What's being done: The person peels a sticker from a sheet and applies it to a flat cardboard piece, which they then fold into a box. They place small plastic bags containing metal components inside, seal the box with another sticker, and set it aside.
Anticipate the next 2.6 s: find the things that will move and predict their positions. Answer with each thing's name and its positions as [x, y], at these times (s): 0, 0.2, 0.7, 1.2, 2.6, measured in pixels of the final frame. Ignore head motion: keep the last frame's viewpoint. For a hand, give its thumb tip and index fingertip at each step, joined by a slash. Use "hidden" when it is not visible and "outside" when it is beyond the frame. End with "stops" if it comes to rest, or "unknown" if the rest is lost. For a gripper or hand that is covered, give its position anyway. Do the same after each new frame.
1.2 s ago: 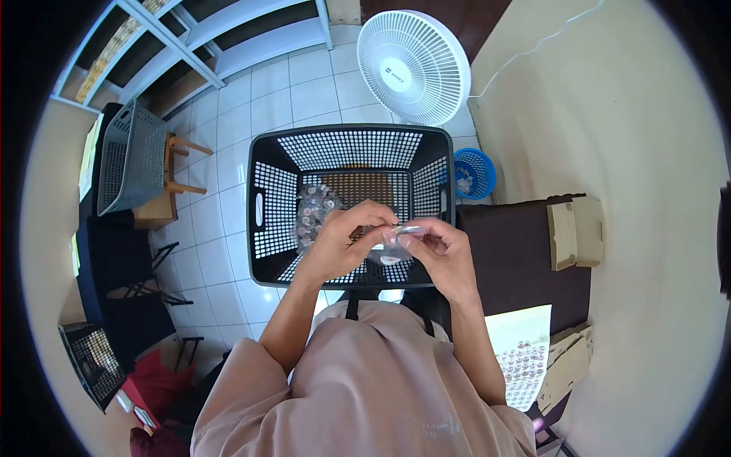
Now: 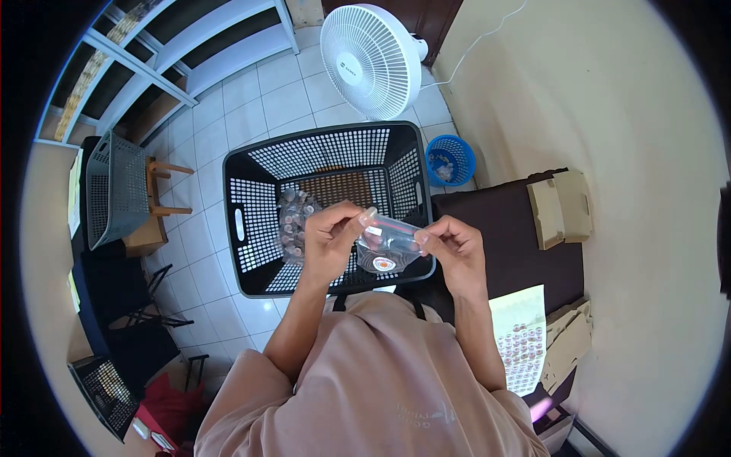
small clear zip bag of metal parts: [388, 243] [394, 240] [433, 241] [453, 247] [562, 230]
left hand: [368, 217]/[375, 217] [380, 207]/[385, 212] [423, 258]/[419, 237] [445, 257]/[449, 239] [417, 222]/[415, 222]
right hand: [418, 236]/[420, 240] [423, 225]/[424, 229] [429, 242]/[428, 236] [456, 246]/[449, 246] [558, 225]/[563, 225]

